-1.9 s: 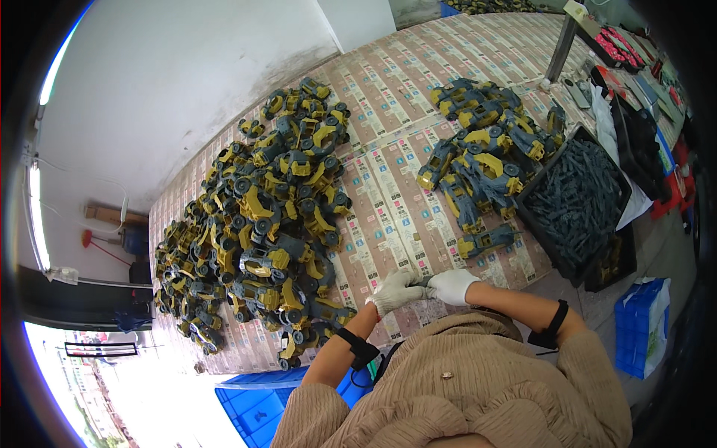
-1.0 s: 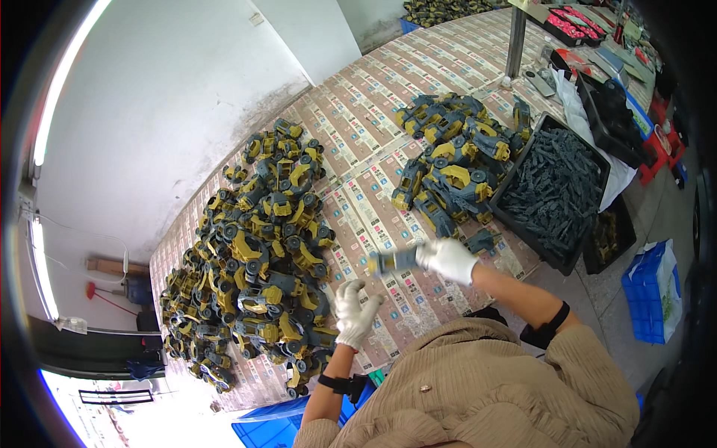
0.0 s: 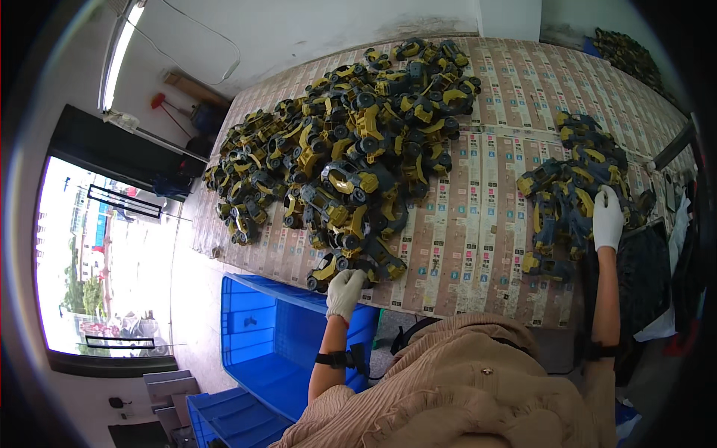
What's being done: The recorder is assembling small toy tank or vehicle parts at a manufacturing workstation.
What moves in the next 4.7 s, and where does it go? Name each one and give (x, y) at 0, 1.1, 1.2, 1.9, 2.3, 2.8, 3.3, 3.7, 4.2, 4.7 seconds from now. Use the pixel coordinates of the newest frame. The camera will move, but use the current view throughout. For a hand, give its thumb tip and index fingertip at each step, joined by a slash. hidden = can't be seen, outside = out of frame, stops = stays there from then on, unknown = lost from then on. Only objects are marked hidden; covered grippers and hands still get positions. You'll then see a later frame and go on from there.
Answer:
yellow and grey toy truck: hidden (310, 191) (312, 192) (479, 263) (484, 279) (483, 280) (485, 276) (489, 280) (493, 280) (599, 211)
grey plastic toy arm part: hidden hidden hidden hidden (556, 275) (492, 284) (490, 275) (493, 280) hidden hidden
left hand: (359, 272)/(359, 279) (332, 194)/(311, 191) (333, 196)/(308, 190) (462, 271)/(476, 252) (470, 280)/(484, 264) (483, 286)/(489, 269) (487, 283)/(488, 271) (486, 288)/(484, 275) (490, 290)/(480, 276) (442, 248)/(438, 234)
right hand: (599, 193)/(601, 188) (560, 287)/(562, 281) (566, 284)/(569, 278) (610, 266)/(615, 271) (550, 278)/(555, 273) (491, 288)/(494, 285) (496, 292)/(495, 290) (491, 292)/(495, 288) (484, 293)/(492, 292) (615, 237)/(606, 242)

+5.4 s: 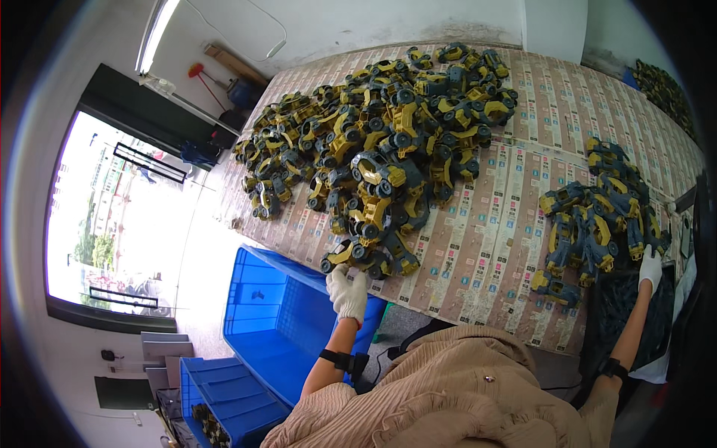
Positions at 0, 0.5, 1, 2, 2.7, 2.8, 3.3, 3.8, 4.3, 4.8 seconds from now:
yellow and grey toy truck: (400, 253) (400, 253) (411, 252) (491, 269) (488, 278) stops
yellow and grey toy truck: (342, 256) (345, 255) (362, 261) stops
grey plastic toy arm part: hidden hidden hidden (621, 313) (588, 295) (545, 297) (500, 283) (498, 282) (494, 283) hidden
left hand: (359, 274)/(346, 267) (353, 267)/(342, 254) (418, 273)/(403, 258) (473, 275)/(481, 251) (475, 279)/(486, 267) (481, 284)/(491, 272) (486, 293)/(492, 271) (485, 290)/(491, 270) (486, 290)/(484, 284) (484, 293)/(480, 285)
right hand: (649, 245)/(656, 252) (580, 275)/(582, 271) (552, 297)/(554, 294) (620, 317)/(622, 312) (586, 299)/(588, 296) (549, 301)/(550, 298) (499, 286)/(501, 282) (500, 293)/(498, 289) (494, 294)/(493, 290) (486, 293)/(491, 296)

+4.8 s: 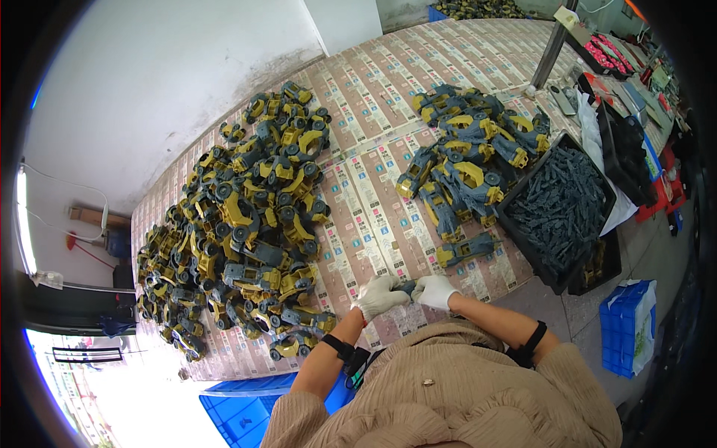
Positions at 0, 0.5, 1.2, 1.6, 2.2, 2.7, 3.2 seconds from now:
yellow and grey toy truck: (404, 289) (449, 245) (514, 137) stops
yellow and grey toy truck: (292, 346) (292, 346) (292, 346) (291, 343) (322, 326) (345, 327) (373, 325)
left hand: (407, 301)/(400, 296) (366, 301)/(353, 285) (334, 350)/(320, 349) (312, 335)/(288, 334) (351, 322)/(331, 321) (337, 332)/(330, 319) (374, 337)/(368, 329)
right hand: (410, 297)/(417, 295) (465, 230)/(464, 229) (523, 136)/(523, 134) (516, 203)/(513, 192) (473, 260)/(469, 255) (484, 262)/(479, 256) (556, 210)/(554, 205)

